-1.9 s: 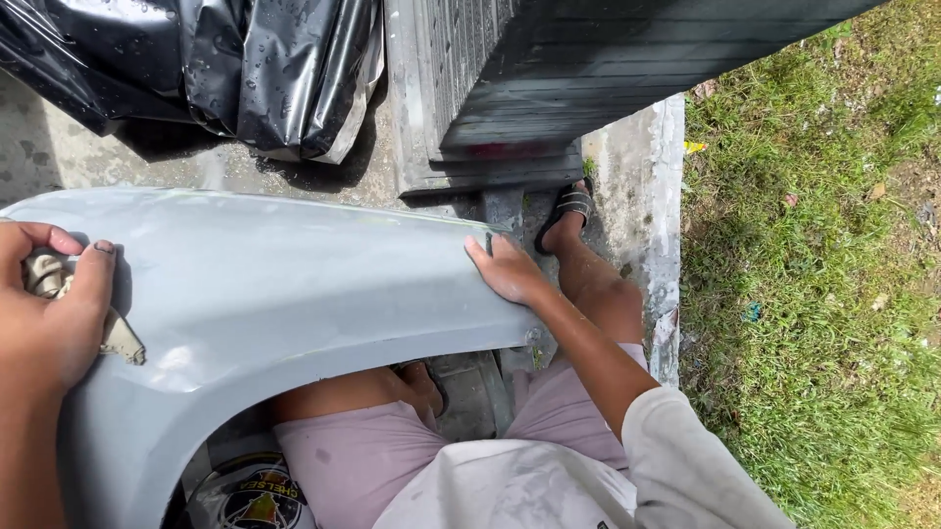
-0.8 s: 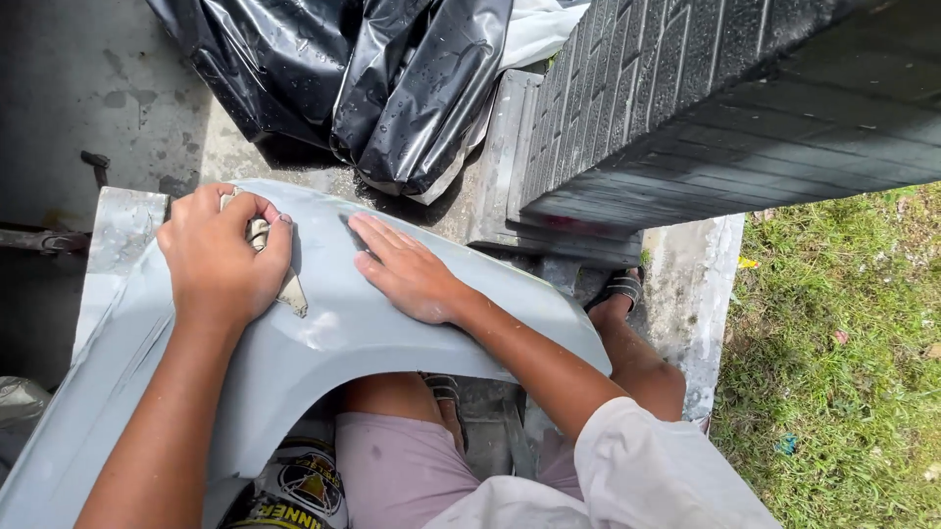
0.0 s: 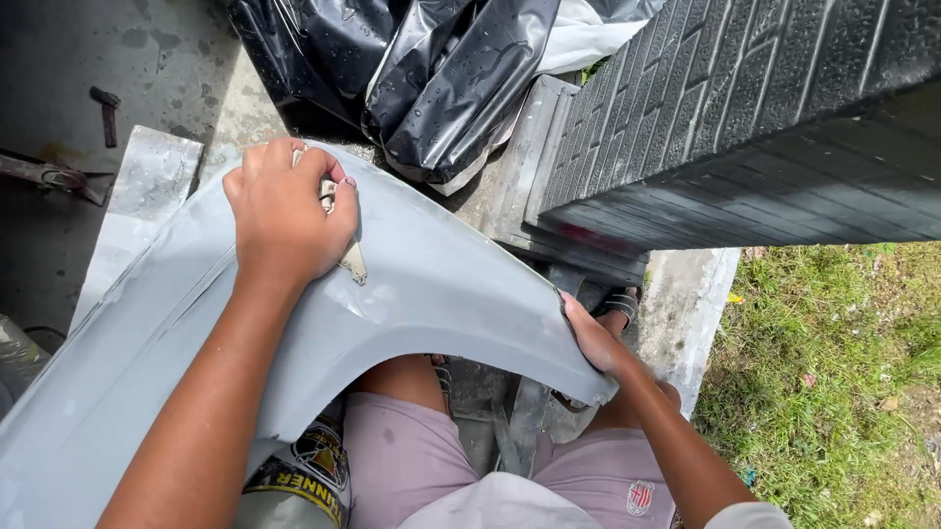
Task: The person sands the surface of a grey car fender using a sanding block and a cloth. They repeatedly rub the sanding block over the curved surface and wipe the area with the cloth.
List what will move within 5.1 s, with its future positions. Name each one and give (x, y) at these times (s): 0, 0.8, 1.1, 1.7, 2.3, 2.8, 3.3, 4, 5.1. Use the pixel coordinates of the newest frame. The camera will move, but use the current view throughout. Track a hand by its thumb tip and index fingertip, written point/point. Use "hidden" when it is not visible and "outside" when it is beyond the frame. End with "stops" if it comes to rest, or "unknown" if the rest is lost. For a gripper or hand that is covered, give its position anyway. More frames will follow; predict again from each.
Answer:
folded sandpaper sheet: (563, 298) (557, 323) (367, 280) (509, 317) (500, 285) (473, 296) (551, 346) (438, 281) (527, 265)
crumpled beige cloth: (334, 206) (335, 212) (328, 210) (344, 211) (353, 212) (358, 213) (367, 240) (357, 235) (346, 233)
left hand: (346, 187)/(332, 187) (333, 184)/(331, 184) (329, 184)/(328, 182) (338, 182)/(338, 181) (341, 173)/(344, 176) (344, 181)/(348, 172) (347, 190)/(355, 179) (343, 187)/(344, 183) (332, 181)/(346, 184)
right hand: (565, 301)/(559, 294) (555, 335)/(562, 312) (363, 322)/(360, 254) (521, 324)/(527, 277) (511, 283)/(532, 253) (461, 271)/(466, 238) (546, 325)/(543, 297) (423, 248)/(423, 211) (518, 286)/(518, 262)

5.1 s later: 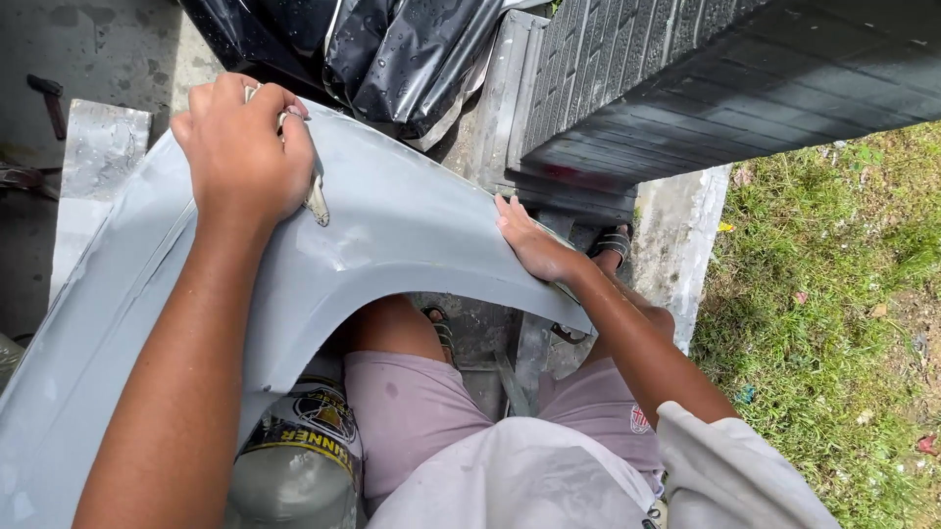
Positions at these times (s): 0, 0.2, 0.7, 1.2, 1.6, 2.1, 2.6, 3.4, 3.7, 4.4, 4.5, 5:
folded sandpaper sheet: (507, 195) (533, 226) (544, 248) (542, 242) (537, 241) (561, 247) (546, 254) (547, 253) (541, 237) (556, 336) (557, 318) (535, 235)
crumpled beige cloth: (309, 176) (311, 178) (317, 183) (314, 185) (312, 184) (315, 187) (307, 193) (327, 190) (308, 178) hidden hidden hidden
left hand: (282, 118)/(300, 122) (282, 118)/(300, 122) (285, 120)/(301, 125) (285, 124)/(300, 125) (285, 124)/(296, 124) (285, 123)/(291, 126) (279, 131)/(298, 124) (302, 129)/(305, 129) (283, 115)/(293, 110) (322, 480)/(321, 449) (329, 457)/(325, 429) (320, 464)/(314, 443)
right hand: (501, 218)/(499, 195) (531, 216)/(541, 209) (548, 241)/(546, 234) (548, 221)/(543, 228) (540, 228)/(548, 225) (571, 228)/(544, 253) (553, 239)/(552, 240) (556, 242)/(523, 252) (544, 219)/(537, 245) (518, 364)/(542, 280) (538, 322)/(549, 280) (537, 239)/(531, 222)

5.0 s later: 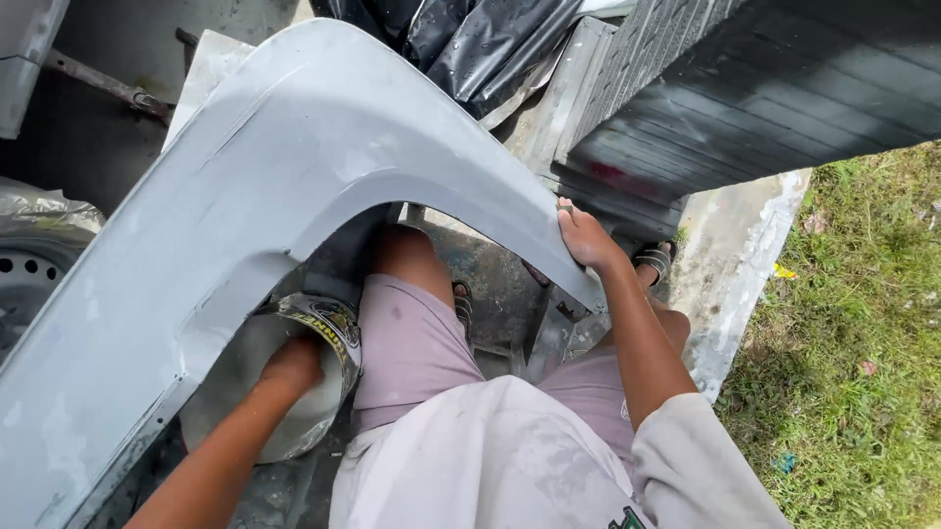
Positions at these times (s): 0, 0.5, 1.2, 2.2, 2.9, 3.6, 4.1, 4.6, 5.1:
folded sandpaper sheet: (563, 209) (569, 235) (576, 235) (596, 231) (575, 216) (575, 219) (594, 232) (554, 215) (516, 198)
crumpled beige cloth: hidden hidden (413, 133) (535, 211) (482, 191) hidden hidden hidden (381, 134)
left hand: (327, 384)/(326, 367) (320, 359)/(316, 355) (414, 143)/(409, 125) (543, 217)/(546, 193) (448, 228)/(482, 200) (449, 220)/(476, 202) (448, 222)/(477, 204) (452, 217)/(480, 193) (402, 209)/(403, 151)
right hand: (563, 210)/(562, 198) (566, 247)/(563, 229) (573, 237)/(569, 227) (587, 226)/(583, 225) (562, 207)/(557, 207) (557, 219)/(555, 212) (589, 226)/(593, 226) (528, 235)/(531, 206) (491, 220)/(491, 190)

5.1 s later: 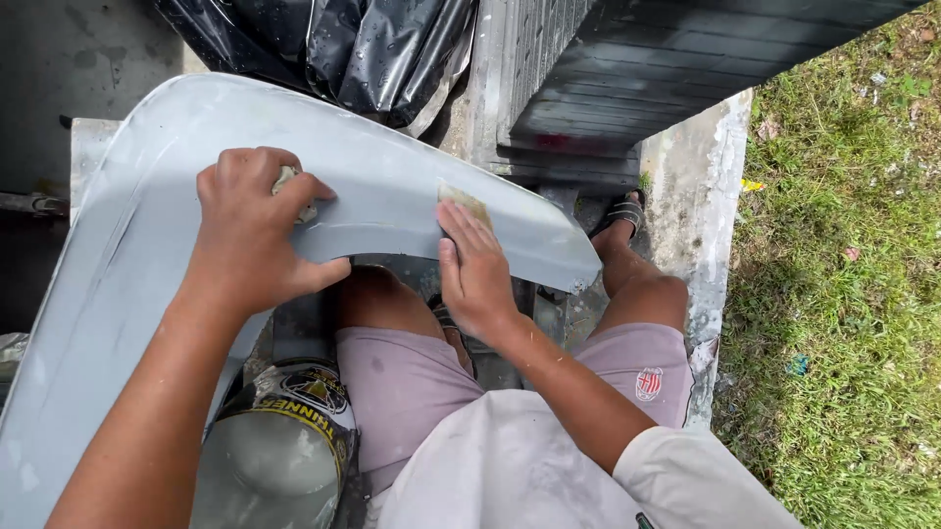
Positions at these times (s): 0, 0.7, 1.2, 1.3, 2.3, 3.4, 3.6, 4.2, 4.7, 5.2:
folded sandpaper sheet: (465, 210) (516, 227) (503, 219) (556, 246) (560, 246) (540, 239) (441, 188) (360, 176) (377, 174) (430, 178)
crumpled beige cloth: (293, 191) (298, 186) (312, 197) (317, 206) (329, 204) (319, 200) (313, 195) (302, 198) stops
left hand: (343, 263)/(323, 202) (338, 258)/(328, 210) (348, 255)/(336, 190) (348, 262)/(339, 196) (353, 261)/(345, 184) (338, 258)/(323, 138) (342, 260)/(317, 129) (341, 243)/(306, 117) (346, 255)/(308, 116) (347, 265)/(301, 116)
right hand: (445, 242)/(436, 208) (525, 251)/(509, 229) (515, 246)/(499, 224) (562, 261)/(550, 244) (561, 250)/(554, 254) (542, 241)/(540, 239) (434, 208)/(428, 183) (333, 233)/(322, 192) (353, 225)/(341, 186) (402, 199)/(400, 176)

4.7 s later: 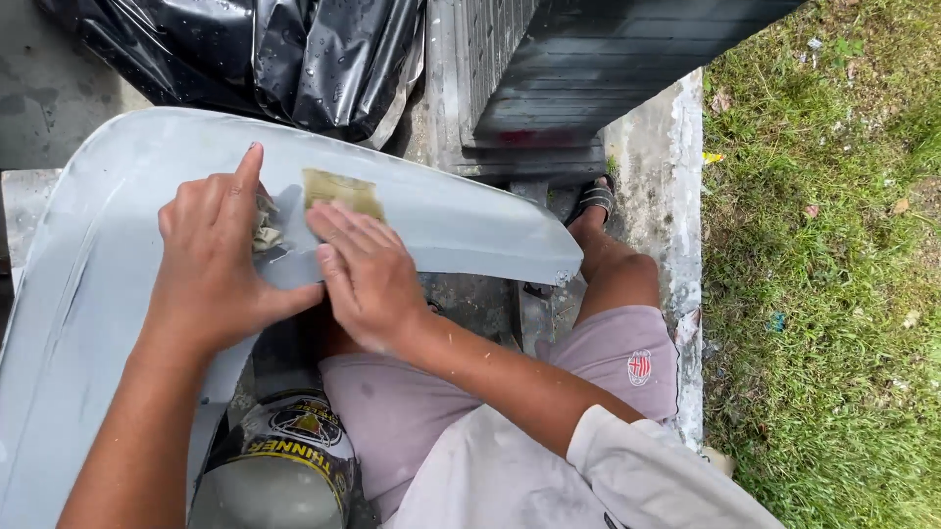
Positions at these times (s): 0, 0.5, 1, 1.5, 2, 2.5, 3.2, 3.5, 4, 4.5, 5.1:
folded sandpaper sheet: (341, 197) (396, 193) (454, 213) (427, 217) (422, 195) (437, 191) (365, 211) (341, 156) (366, 197) (379, 222) (162, 182)
crumpled beige cloth: (265, 228) (265, 230) (261, 231) (266, 234) (275, 227) (256, 226) (165, 204) (140, 202) (215, 189) (287, 215) (128, 224)
left hand: (321, 284)/(260, 147) (323, 294)/(252, 148) (322, 301)/(240, 148) (327, 305)/(249, 158) (330, 291)/(257, 146) (311, 258)/(243, 143) (183, 186)/(155, 143) (151, 174)/(128, 141) (257, 183)/(235, 148) (353, 270)/(341, 179) (166, 199)/(173, 209)
right hand: (324, 252)/(306, 214) (371, 218)/(365, 195) (444, 247)/(433, 218) (407, 268)/(400, 227) (403, 271)/(410, 214) (444, 233)/(432, 201) (419, 228)/(391, 199) (412, 152)/(378, 113) (396, 236)/(366, 202) (434, 258)/(386, 233) (350, 217)/(347, 176)

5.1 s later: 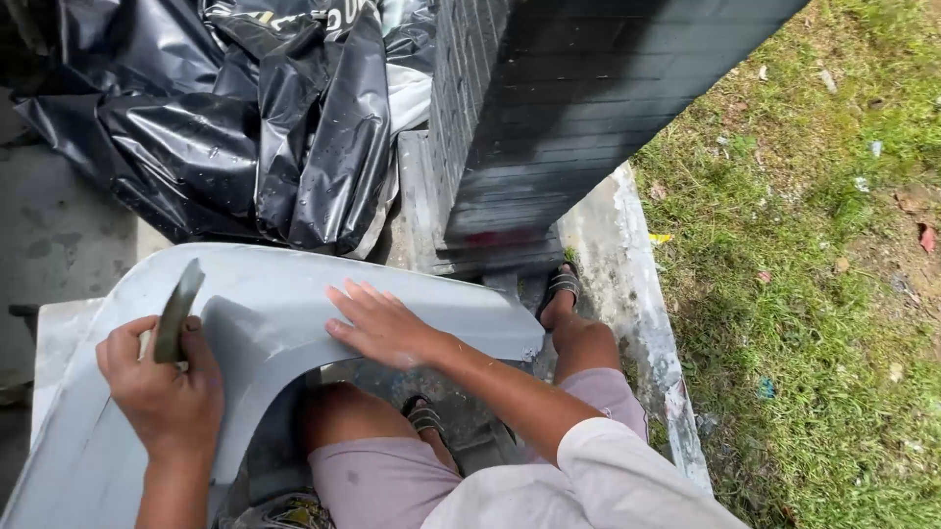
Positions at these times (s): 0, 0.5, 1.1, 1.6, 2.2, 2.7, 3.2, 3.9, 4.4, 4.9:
folded sandpaper sheet: (178, 310) (117, 328) (134, 322) (136, 319) (130, 327) (149, 339) (162, 331) (197, 318) (259, 334) (437, 284)
crumpled beige cloth: (147, 347) hidden hidden hidden hidden hidden hidden (164, 346) (199, 338) (189, 341)
left hand: (180, 323)/(184, 331) (135, 335)/(129, 313) (160, 334)/(163, 322) (163, 329)/(163, 314) (161, 335)/(168, 326) (177, 334)/(179, 318) (176, 327)/(186, 319) (195, 323)/(193, 303) (235, 338)/(242, 314) (232, 325)/(209, 310)
right hand: (330, 323)/(328, 290) (223, 293)/(217, 261) (473, 301)/(485, 293) (390, 375)/(387, 325) (442, 279)/(453, 282) (473, 299)/(479, 308) (370, 268)/(379, 270) (428, 275)/(432, 277) (295, 399)/(208, 319) (463, 303)/(448, 289)

